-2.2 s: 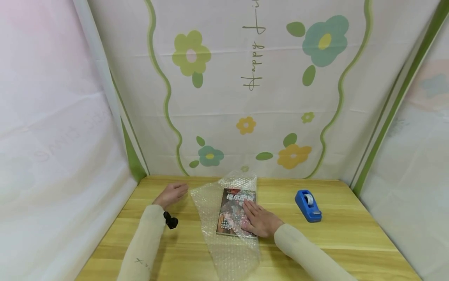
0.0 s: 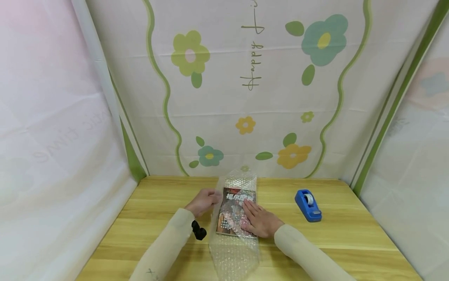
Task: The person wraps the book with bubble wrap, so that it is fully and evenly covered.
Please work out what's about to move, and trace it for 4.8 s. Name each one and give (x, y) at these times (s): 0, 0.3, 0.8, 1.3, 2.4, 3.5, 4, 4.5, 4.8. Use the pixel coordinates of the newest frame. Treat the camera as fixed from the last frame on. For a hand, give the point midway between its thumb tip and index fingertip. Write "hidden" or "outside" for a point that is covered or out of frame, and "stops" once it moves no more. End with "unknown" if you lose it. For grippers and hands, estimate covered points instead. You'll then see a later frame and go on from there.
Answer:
left hand: (220, 196) (222, 201) (225, 203) (232, 207) (230, 215) (230, 216) (229, 215) (222, 230) (219, 248)

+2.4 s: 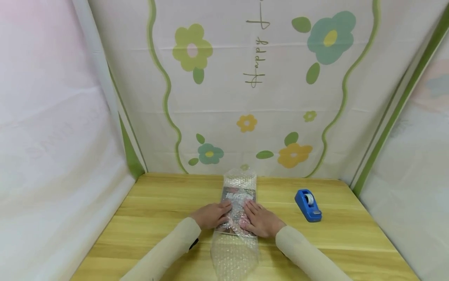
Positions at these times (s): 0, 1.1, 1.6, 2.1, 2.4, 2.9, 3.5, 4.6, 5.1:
clear bubble wrap sheet: (236, 219) (236, 219) (236, 219) (236, 219) (236, 219) (236, 220) (237, 219) (238, 207) (238, 207)
left hand: (230, 215) (230, 215) (228, 214) (222, 230) (219, 248) (231, 277) (233, 271) (234, 217) (235, 209)

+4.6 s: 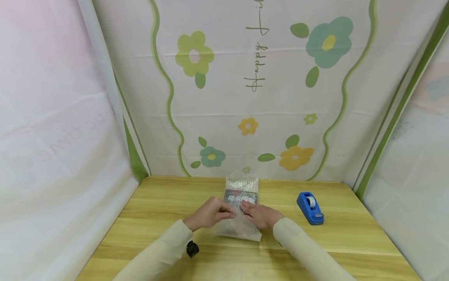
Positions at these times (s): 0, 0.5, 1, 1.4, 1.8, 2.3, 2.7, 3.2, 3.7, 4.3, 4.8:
left hand: (236, 219) (236, 210) (237, 208) (237, 208) (237, 209) (231, 206) (235, 232) stops
right hand: (241, 212) (243, 206) (241, 208) (242, 215) (243, 216) (243, 216) (243, 217) (242, 216) (242, 217) (242, 216) (238, 225)

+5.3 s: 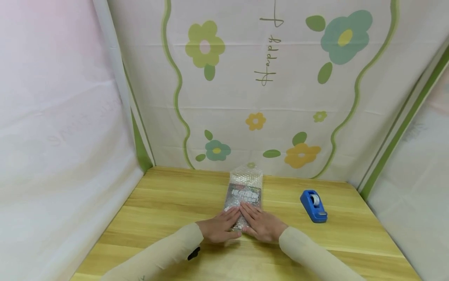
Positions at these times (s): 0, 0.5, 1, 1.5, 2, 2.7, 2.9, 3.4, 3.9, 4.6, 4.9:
right hand: (241, 220) (242, 220) (241, 215) (249, 195) (261, 179) (262, 179) (262, 177) (256, 173) (246, 172) (245, 178) (244, 186)

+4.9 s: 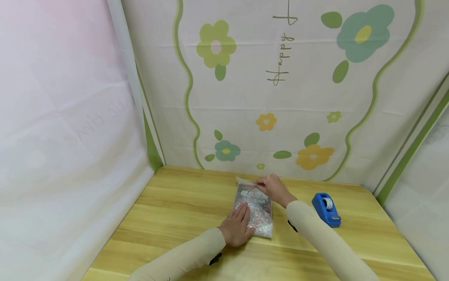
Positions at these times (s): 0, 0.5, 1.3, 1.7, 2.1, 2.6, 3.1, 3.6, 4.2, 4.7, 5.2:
right hand: (254, 187) (254, 197) (255, 208) (254, 210) (254, 215) (253, 218) (253, 218) (253, 219) (256, 221) (271, 227) (319, 222)

